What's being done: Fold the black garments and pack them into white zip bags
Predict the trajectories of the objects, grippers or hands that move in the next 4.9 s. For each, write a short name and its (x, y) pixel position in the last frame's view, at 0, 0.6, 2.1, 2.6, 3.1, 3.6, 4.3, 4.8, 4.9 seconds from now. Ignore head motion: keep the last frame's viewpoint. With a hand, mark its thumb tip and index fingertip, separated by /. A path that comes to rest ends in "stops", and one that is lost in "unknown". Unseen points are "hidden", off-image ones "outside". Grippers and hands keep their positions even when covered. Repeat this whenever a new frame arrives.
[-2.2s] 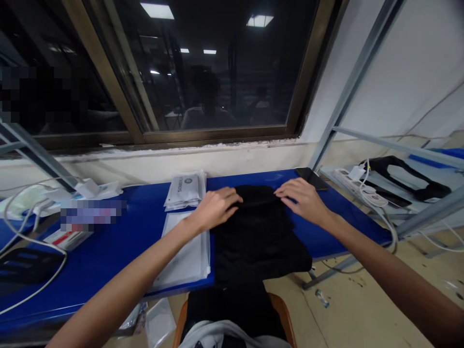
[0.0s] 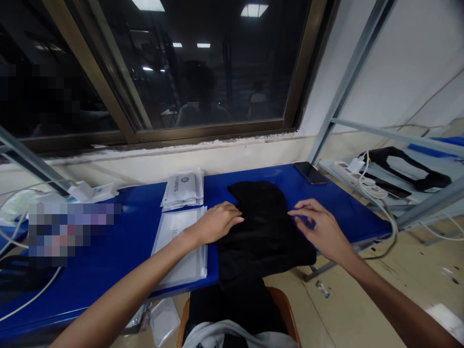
black garment: (260, 237) (256, 223) (241, 238) (244, 244) (235, 230) (233, 234) (234, 235) (239, 231) (245, 218)
left hand: (242, 219)/(245, 215) (242, 205)/(244, 204) (218, 235)/(234, 216) (218, 240)/(241, 218) (231, 230)/(227, 193) (224, 229)/(224, 216) (224, 221)/(220, 222) (217, 207)/(217, 202) (208, 217)/(199, 211)
right hand: (295, 216)/(287, 216) (275, 207)/(272, 199) (250, 238)/(248, 228) (262, 238)/(254, 231) (248, 216)/(234, 198) (240, 226)/(240, 215) (245, 229)/(251, 228) (233, 228)/(233, 226) (240, 217)/(240, 214)

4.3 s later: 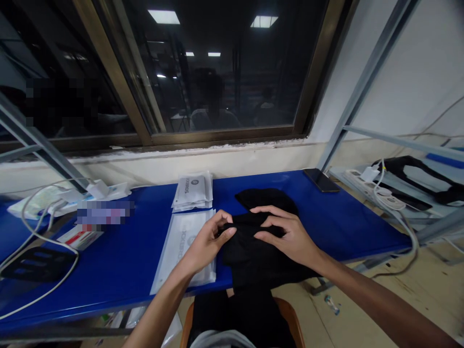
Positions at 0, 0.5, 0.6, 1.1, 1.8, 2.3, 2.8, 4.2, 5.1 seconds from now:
black garment: (245, 240) (250, 236) (256, 222) (256, 233) (249, 235) (241, 227) (259, 228) hidden hidden
white zip bag: (184, 248) (184, 248) (184, 248) (192, 241) (207, 241) (211, 235) (235, 234) (215, 220) (211, 220)
left hand: (236, 225)/(231, 225) (230, 211)/(229, 205) (218, 219)/(210, 213) (203, 246)/(209, 234) (217, 267)/(236, 221) (222, 261)/(238, 217) (219, 234)/(202, 205) (222, 230)/(215, 224) (153, 218)/(128, 216)
right hand: (257, 233)/(262, 233) (245, 232)/(244, 230) (251, 221)/(251, 219) (245, 236)/(244, 226) (239, 227)/(243, 232) (225, 231)/(222, 223) (239, 228)/(240, 211) (271, 191)/(255, 177) (247, 211)/(244, 212)

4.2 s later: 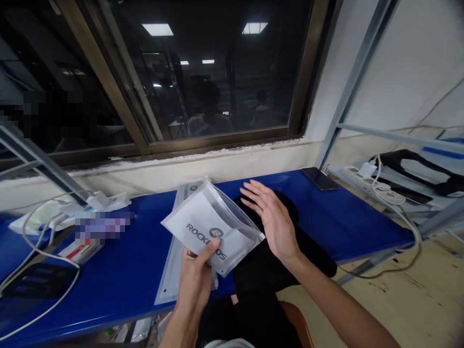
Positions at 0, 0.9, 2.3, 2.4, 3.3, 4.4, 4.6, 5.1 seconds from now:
black garment: (276, 257) (276, 257) (276, 257) (276, 257) (276, 257) (260, 215) (265, 224) (259, 212)
white zip bag: (213, 228) (208, 229) (181, 178) (185, 180) (197, 195) (197, 188) stops
left hand: (222, 237)/(214, 231) (151, 230)/(127, 229) (167, 154)/(156, 143) (166, 166)/(165, 166) (181, 186)/(191, 188) (237, 182)/(238, 179) (245, 219)/(247, 210) (243, 198)/(246, 193)
right hand: (267, 196)/(251, 182) (245, 216)/(242, 218) (197, 177)/(200, 189) (200, 181)/(202, 190) (180, 194)/(187, 187) (271, 182)/(270, 177) (287, 212)/(275, 205) (272, 193)/(267, 192)

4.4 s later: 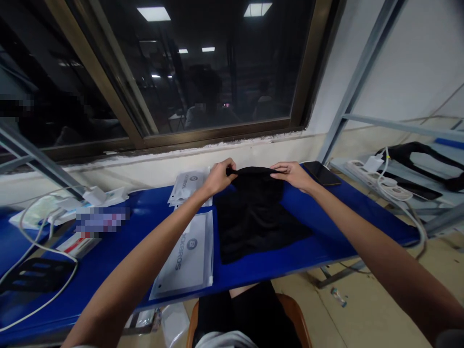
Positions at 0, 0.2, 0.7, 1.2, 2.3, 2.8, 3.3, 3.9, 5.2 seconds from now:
black garment: (255, 213) (260, 223) (255, 209) (255, 215) (261, 221) (261, 219) (259, 224) (268, 233) (241, 227)
left hand: (234, 177)/(235, 174) (241, 216)/(243, 207) (240, 193)/(243, 188) (221, 223)/(236, 218) (225, 210)/(232, 208) (229, 202)/(237, 197) (252, 211)/(256, 210) (260, 221)/(266, 218) (250, 264)/(255, 256)
right hand: (269, 177)/(269, 172) (284, 209)/(273, 201) (270, 188)/(265, 187) (293, 227)/(275, 222) (294, 210)/(291, 210) (289, 205)/(280, 199) (279, 221)/(272, 212) (292, 224)/(290, 220) (229, 215)/(229, 215)

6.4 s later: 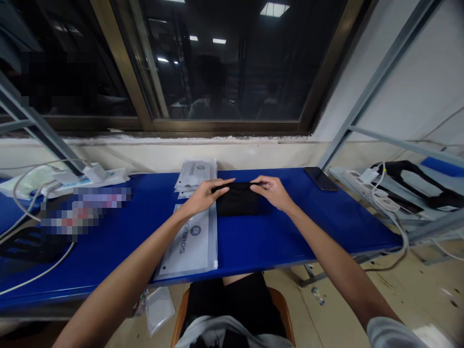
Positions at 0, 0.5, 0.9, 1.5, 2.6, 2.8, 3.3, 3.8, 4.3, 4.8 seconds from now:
black garment: (238, 199) (240, 214) (252, 194) (259, 183) (264, 189) (270, 189) (269, 196) hidden hidden hidden
white zip bag: (191, 240) (191, 240) (191, 240) (218, 232) (236, 203) (239, 202) (248, 195) (239, 188) (224, 176) (234, 208)
left hand: (231, 189)/(236, 180) (241, 197)/(242, 199) (225, 189)/(224, 187) (224, 242)/(230, 238) (258, 229)/(263, 204) (231, 197)/(219, 181) (253, 199)/(250, 191) (242, 189)/(237, 185) (230, 180)/(225, 174) (254, 191)/(256, 189)
right hand: (250, 188)/(248, 187) (242, 210)/(235, 181) (248, 186)/(244, 187) (254, 180)/(252, 173) (249, 199)/(249, 191) (253, 194)/(253, 184) (254, 190)/(255, 187) (252, 189)/(251, 178) (255, 185)/(251, 181) (248, 192)/(252, 199)

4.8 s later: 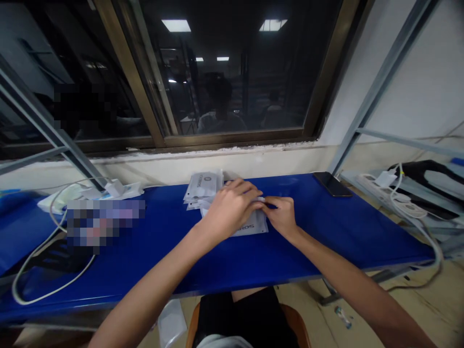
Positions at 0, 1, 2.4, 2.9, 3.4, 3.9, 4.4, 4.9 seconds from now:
white zip bag: (239, 217) (228, 211) (205, 178) (213, 180) (220, 190) stops
left hand: (257, 200)/(260, 198) (216, 178)/(217, 181) (196, 179)/(193, 169) (204, 182)/(202, 171) (208, 183)/(209, 173) (206, 180)/(207, 175) (203, 176)/(214, 175) (204, 177)/(214, 176)
right hand: (253, 201)/(257, 208) (256, 206)/(253, 204) (214, 163)/(220, 156) (213, 176)/(214, 166) (208, 183)/(209, 178) (212, 212)/(202, 181) (216, 202)/(206, 178) (217, 211)/(206, 176)

